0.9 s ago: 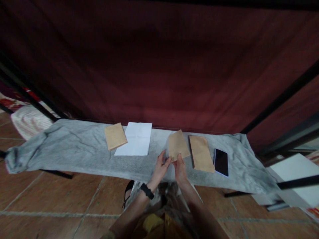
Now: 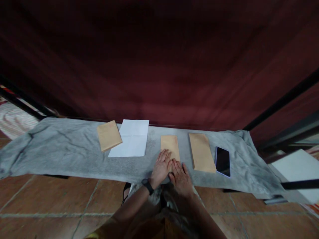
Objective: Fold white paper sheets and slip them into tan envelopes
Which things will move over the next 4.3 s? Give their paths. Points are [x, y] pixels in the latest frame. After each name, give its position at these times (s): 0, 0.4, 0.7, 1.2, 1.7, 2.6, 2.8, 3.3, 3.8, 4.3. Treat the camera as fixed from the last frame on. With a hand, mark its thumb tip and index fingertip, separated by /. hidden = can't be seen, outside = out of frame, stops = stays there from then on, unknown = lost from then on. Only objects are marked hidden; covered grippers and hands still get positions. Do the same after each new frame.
tan envelope: [170, 150] [170, 153] [170, 153] [170, 153] [170, 153] [173, 151] [181, 151] [200, 152] stops
left hand: [170, 162]/[171, 154] [176, 146]/[177, 139] [178, 148]/[179, 141] [177, 165]/[180, 156] [174, 184]/[176, 172] [166, 179]/[169, 168] [164, 177]/[167, 167] [163, 179]/[167, 169] [145, 158]/[141, 150] [136, 158]/[141, 153]
right hand: [171, 175]/[171, 163] [171, 174]/[171, 162] [172, 173]/[171, 163] [178, 172]/[176, 163] [177, 172]/[174, 164] [184, 163]/[181, 159] unknown

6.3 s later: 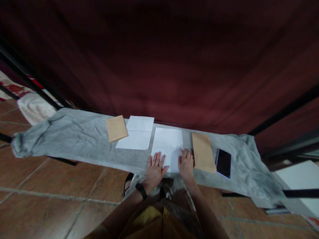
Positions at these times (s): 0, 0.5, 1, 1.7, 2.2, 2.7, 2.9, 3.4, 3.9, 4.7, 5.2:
left hand: [166, 167]/[165, 156] [163, 161]/[163, 151] [162, 155]/[160, 145] [165, 138]/[165, 132] [165, 136]/[163, 130] [165, 136]/[163, 130] [171, 150]/[169, 142] [164, 168]/[163, 155] [164, 169]/[164, 157] [153, 171]/[163, 164] [152, 168]/[159, 167]
right hand: [180, 157]/[179, 151] [171, 157]/[173, 149] [177, 159]/[181, 151] [168, 137]/[168, 133] [175, 136]/[179, 132] [170, 155]/[172, 147] [171, 156]/[172, 148] [174, 159]/[178, 150] [178, 164]/[181, 155] [180, 169]/[181, 160] [186, 166]/[181, 160]

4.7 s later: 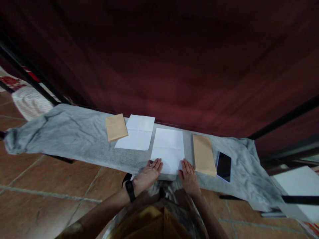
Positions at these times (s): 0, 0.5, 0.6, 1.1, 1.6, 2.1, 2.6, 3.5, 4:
left hand: [153, 172]/[163, 166] [152, 170]/[159, 168] [153, 169]/[158, 170] [153, 150]/[153, 146] [154, 157]/[153, 146] [164, 158]/[168, 149] [164, 155]/[167, 147] [172, 154]/[171, 145] [165, 151]/[164, 142]
right hand: [180, 171]/[181, 162] [186, 168]/[182, 162] [188, 169]/[183, 162] [183, 162]/[181, 163] [184, 163]/[185, 157] [168, 154]/[166, 148] [167, 151]/[167, 145] [178, 154]/[182, 147] [178, 154]/[182, 147]

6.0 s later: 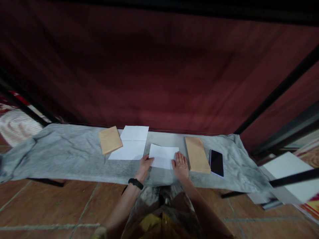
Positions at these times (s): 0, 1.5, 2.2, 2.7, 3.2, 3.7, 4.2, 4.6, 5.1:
left hand: [155, 157]/[153, 158] [150, 172]/[157, 165] [153, 161]/[151, 153] [159, 164]/[161, 155] [160, 161]/[156, 153] [158, 162]/[153, 154] [158, 163]/[157, 153] [166, 164]/[167, 156] [158, 162]/[156, 154]
right hand: [174, 161]/[176, 154] [171, 164]/[166, 160] [173, 160]/[173, 163] [164, 161]/[162, 155] [167, 161]/[168, 153] [173, 161]/[175, 153] [164, 164]/[166, 156] [168, 165]/[168, 156] [172, 163]/[173, 155]

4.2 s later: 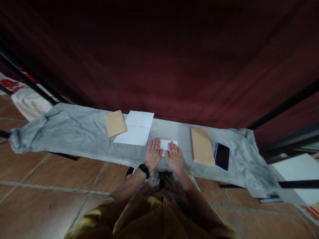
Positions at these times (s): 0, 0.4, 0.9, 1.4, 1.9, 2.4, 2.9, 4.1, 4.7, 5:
left hand: [161, 150]/[160, 141] [169, 153]/[170, 145] [161, 150]/[160, 141] [164, 155]/[164, 146] [157, 156]/[160, 151] [157, 144]/[158, 144] [156, 152]/[157, 142] [162, 153]/[160, 144] [159, 154]/[159, 144] [156, 157]/[157, 149]
right hand: [167, 153]/[169, 144] [171, 153]/[171, 144] [175, 152]/[177, 144] [169, 154]/[169, 145] [174, 155]/[176, 147] [179, 148]/[177, 148] [180, 149]/[179, 149] [172, 153]/[174, 144] [162, 151]/[163, 144] [164, 153]/[166, 145]

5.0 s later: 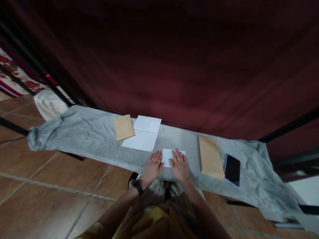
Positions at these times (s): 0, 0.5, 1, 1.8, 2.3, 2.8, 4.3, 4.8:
tan envelope: [124, 127] [124, 127] [123, 126] [129, 139] [157, 153] [164, 158] [168, 160] [170, 162]
left hand: [163, 164]/[164, 155] [123, 141]/[126, 140] [122, 139]/[124, 140] [138, 149]/[139, 151] [174, 170]/[176, 162] [164, 174]/[171, 149] [172, 176]/[176, 154] [171, 177]/[178, 155]
right hand: [171, 160]/[173, 152] [171, 161]/[173, 153] [171, 161]/[173, 153] [171, 161]/[172, 153] [173, 160]/[169, 159] [180, 162]/[179, 162] [182, 161]/[180, 163] [187, 160]/[184, 163]

